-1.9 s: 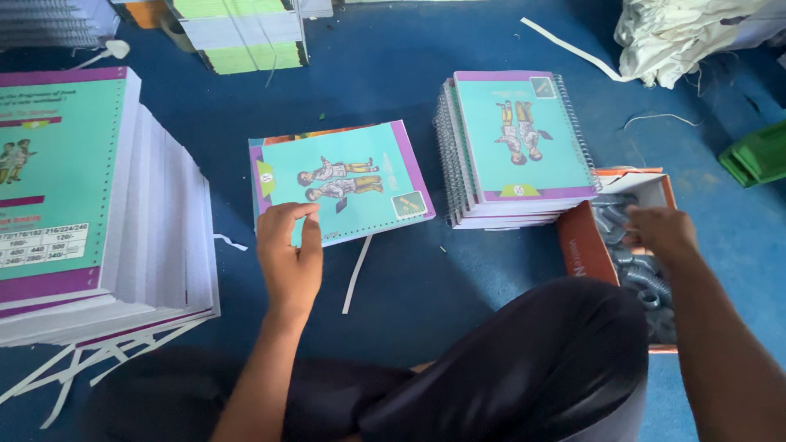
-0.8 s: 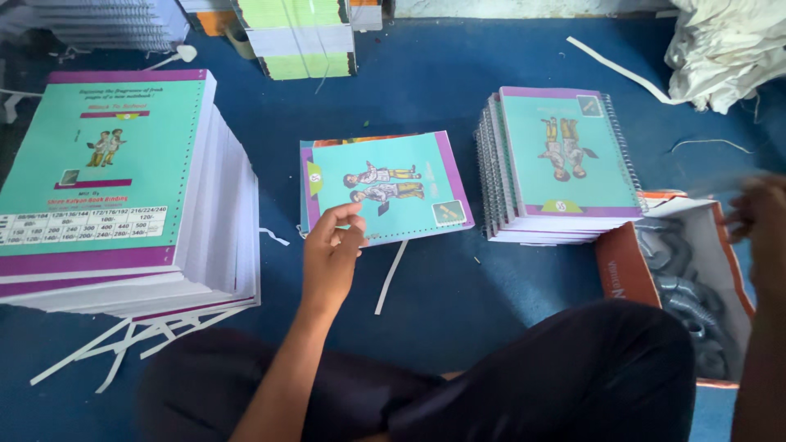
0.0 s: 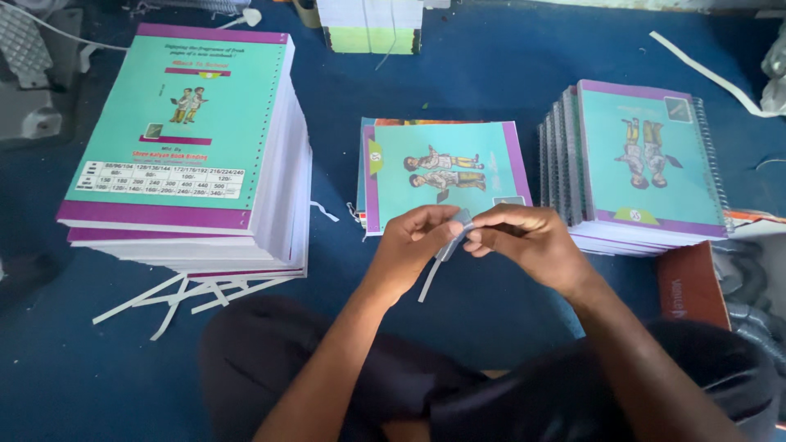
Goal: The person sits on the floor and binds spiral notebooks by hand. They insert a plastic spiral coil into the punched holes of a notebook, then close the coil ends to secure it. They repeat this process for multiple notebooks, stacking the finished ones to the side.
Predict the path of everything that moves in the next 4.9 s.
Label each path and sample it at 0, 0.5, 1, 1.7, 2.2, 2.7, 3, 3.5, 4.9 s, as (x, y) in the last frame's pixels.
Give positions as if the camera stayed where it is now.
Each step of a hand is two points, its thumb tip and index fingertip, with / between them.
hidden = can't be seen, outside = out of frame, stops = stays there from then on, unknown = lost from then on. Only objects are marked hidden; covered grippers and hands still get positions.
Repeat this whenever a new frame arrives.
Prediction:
clear plastic spiral coil: (454, 235) (447, 237) (445, 236) (459, 226) (424, 246) (400, 232) (383, 225) (449, 240) (414, 236)
left hand: (455, 228)/(458, 210) (460, 245)/(455, 219) (466, 246)/(452, 225) (442, 234)/(442, 229) (423, 230)/(425, 227) (393, 217)/(385, 217) (381, 212)/(378, 212) (445, 228)/(455, 230) (410, 209)/(416, 215)
right hand: (477, 237)/(467, 228) (474, 237)/(462, 228) (478, 242)/(468, 232) (527, 205)/(531, 217) (548, 190)/(548, 196) (620, 176)/(617, 176) (619, 174)/(622, 176) (497, 204)/(493, 213) (575, 173)/(574, 181)

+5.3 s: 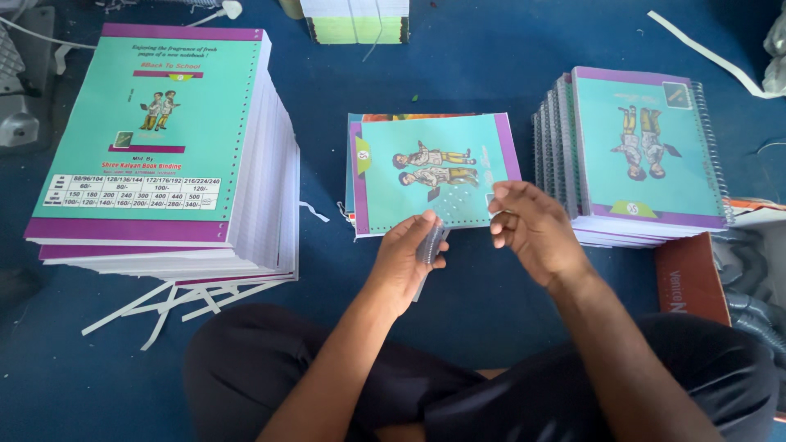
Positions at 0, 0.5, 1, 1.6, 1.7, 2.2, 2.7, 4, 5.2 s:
clear plastic spiral coil: (432, 238) (450, 227) (453, 223) (417, 237) (398, 229) (322, 207) (386, 224) (452, 231) (458, 212)
left hand: (428, 214)/(438, 226) (447, 226)/(455, 230) (452, 232)/(441, 216) (404, 224)/(404, 222) (378, 204)/(382, 215) (288, 191)/(290, 206) (372, 198)/(377, 203) (456, 243)/(457, 222) (452, 227)/(442, 220)
right hand: (505, 192)/(500, 196) (468, 227)/(458, 216) (514, 194)/(504, 197) (559, 173)/(547, 177) (567, 171)/(556, 175) (659, 154)/(657, 153) (592, 156)/(580, 155) (461, 232)/(458, 208) (478, 212)/(474, 213)

